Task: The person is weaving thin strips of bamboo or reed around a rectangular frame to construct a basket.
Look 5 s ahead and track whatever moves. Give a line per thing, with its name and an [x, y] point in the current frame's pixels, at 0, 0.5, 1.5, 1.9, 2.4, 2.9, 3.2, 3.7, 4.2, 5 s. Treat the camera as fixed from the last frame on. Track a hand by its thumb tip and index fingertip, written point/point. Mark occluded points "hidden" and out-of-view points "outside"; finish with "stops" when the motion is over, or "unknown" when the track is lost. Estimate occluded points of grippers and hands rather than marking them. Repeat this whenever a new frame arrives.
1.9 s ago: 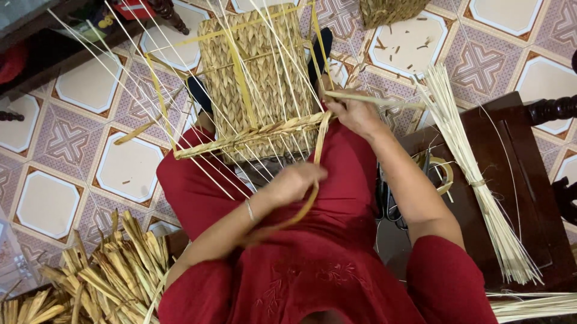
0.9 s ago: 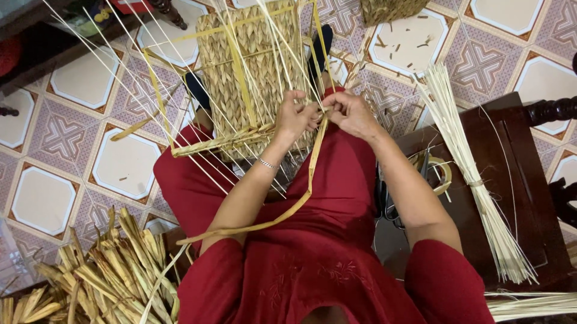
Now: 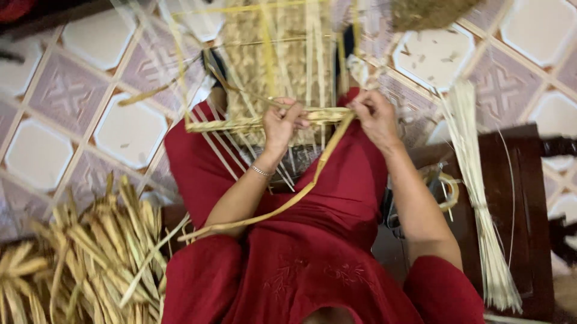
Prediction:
yellow rectangular basket frame with white reeds: [269, 65] [281, 74] [273, 70] [273, 67] [274, 73] [274, 73] [271, 72] [271, 70] stops
tan water hyacinth strip: [299, 194] [299, 194] [299, 194] [299, 194] [293, 172] [295, 142] [331, 153] [287, 133] [255, 133] [233, 152]
long pale water hyacinth strip: hidden hidden [164, 181] [240, 157] [261, 160] [255, 169] [260, 172] [260, 172] [260, 172] [262, 129]
left hand: [299, 106]/[297, 102] [138, 157]/[134, 154] [304, 106]/[297, 106] [350, 113]/[348, 111] [338, 138]/[341, 122] [334, 110]/[332, 96] [334, 99]/[336, 101] [321, 117]/[298, 74] [286, 124]/[282, 128] [315, 115]/[322, 109]
right hand: [355, 102]/[357, 103] [365, 103]/[367, 104] [362, 110]/[364, 107] [359, 118]/[362, 116] [348, 102]/[352, 89] [348, 114]/[346, 111] [354, 112]/[350, 112] [344, 111]/[340, 110] [343, 102]/[346, 97] [340, 113]/[336, 108]

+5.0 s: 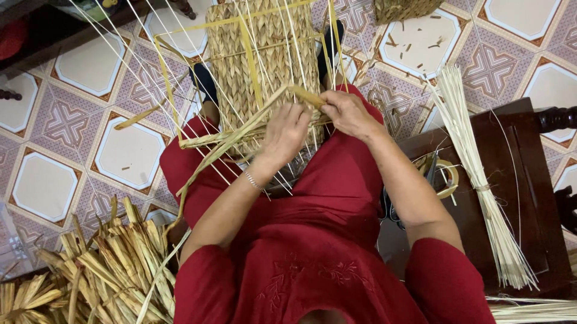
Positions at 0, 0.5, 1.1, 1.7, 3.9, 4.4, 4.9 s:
long pale water hyacinth strip: [236, 137] [245, 118] [166, 111] [222, 138] stops
left hand: [298, 115]/[304, 108] [287, 95]/[297, 102] [275, 119]/[267, 110] [299, 74]/[293, 48] unknown
right hand: [322, 109]/[318, 105] [320, 103]/[317, 104] [310, 111]/[311, 112] [313, 110]/[314, 110] outside unknown

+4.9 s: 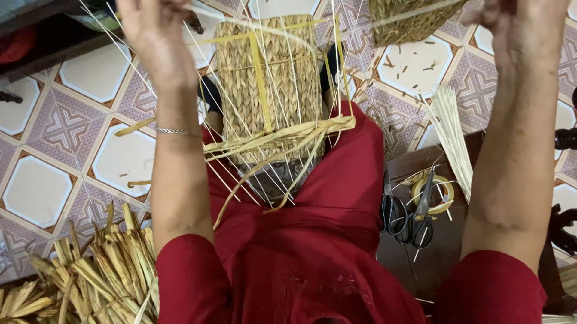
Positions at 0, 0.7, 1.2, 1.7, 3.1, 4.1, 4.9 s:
yellow rectangular basket frame with white reeds: [261, 90] [261, 90] [261, 90] [261, 90] [264, 82] [264, 86] [263, 77]
black-handled scissors: [392, 210] [392, 210] [392, 210] [392, 210] [353, 152] [365, 147] [486, 187]
thin white reed: [388, 20] [393, 92] [383, 134] [376, 164] hidden hidden hidden
left hand: outside [101, 87]/[110, 87] [189, 113]/[194, 98] [320, 120]/[318, 121] [301, 117]/[302, 119] [310, 125]/[313, 130] [340, 172]/[341, 164]

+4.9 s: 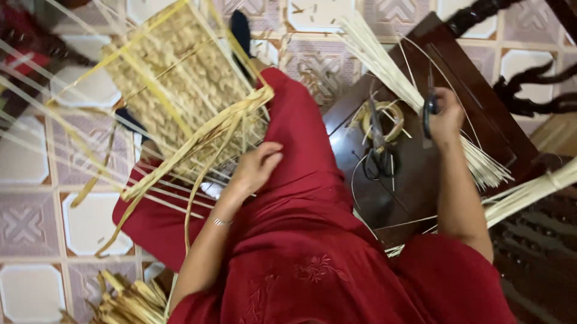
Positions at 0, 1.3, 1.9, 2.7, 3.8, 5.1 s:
yellow rectangular basket frame with white reeds: [164, 86] [164, 86] [171, 90] stops
black-handled scissors: [431, 103] hidden [427, 139] stops
long pale water hyacinth strip: [162, 171] [162, 171] [151, 185] [164, 188] [164, 195] [120, 166]
left hand: [279, 156]/[278, 146] [221, 150]/[211, 145] [205, 156]/[205, 157] [213, 109]/[212, 109] [215, 154]/[204, 145] [197, 138]/[184, 117]
right hand: [422, 104]/[432, 91] [411, 93]/[418, 79] [235, 123]/[222, 119] [234, 112]/[232, 112] [228, 107]/[212, 108] [227, 123]/[225, 126]

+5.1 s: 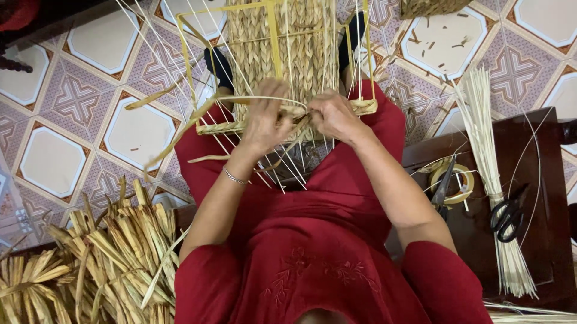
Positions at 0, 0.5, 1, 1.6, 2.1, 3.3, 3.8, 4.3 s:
long pale water hyacinth strip: [212, 103] [221, 135] [218, 143] [240, 126] [220, 142] [223, 153] [218, 161] [218, 162]
left hand: [290, 112]/[288, 88] [273, 126]/[264, 126] [254, 138]/[259, 128] [252, 124]/[247, 117] [266, 125]/[267, 108] [278, 110]/[280, 115] [303, 121]/[301, 107] [300, 115]/[299, 107]
right hand: [315, 112]/[311, 113] [312, 97]/[314, 105] [294, 95]/[298, 93] [306, 104]/[308, 103] [305, 101]/[302, 102] [304, 104]/[301, 107] [297, 104]/[302, 108] [306, 103]/[303, 106]

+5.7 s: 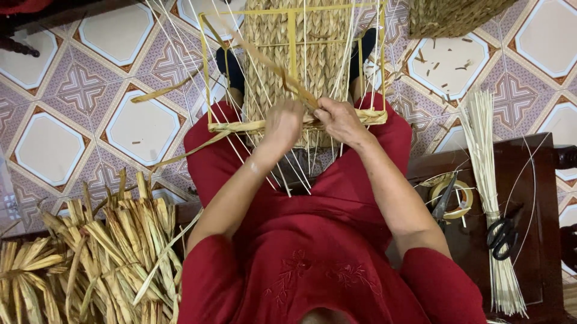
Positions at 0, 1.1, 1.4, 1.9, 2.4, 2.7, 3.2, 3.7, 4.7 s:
long pale water hyacinth strip: [212, 141] [212, 141] [212, 141] [241, 69] [255, 56] [313, 48] [281, 101] [225, 135] [218, 142]
left hand: [294, 113]/[300, 113] [278, 119]/[279, 119] [275, 126]/[280, 116] [275, 102]/[279, 88] [299, 100]/[294, 85] [288, 106]/[289, 101] [280, 130]/[281, 117] [213, 130]/[223, 130] [267, 125]/[266, 122]
right hand: [316, 113]/[318, 119] [316, 105]/[315, 112] [313, 103]/[312, 89] [304, 106]/[302, 104] [303, 106]/[305, 110] [311, 106]/[310, 93] [301, 110]/[305, 102] [283, 102]/[279, 94] [293, 126]/[287, 117]

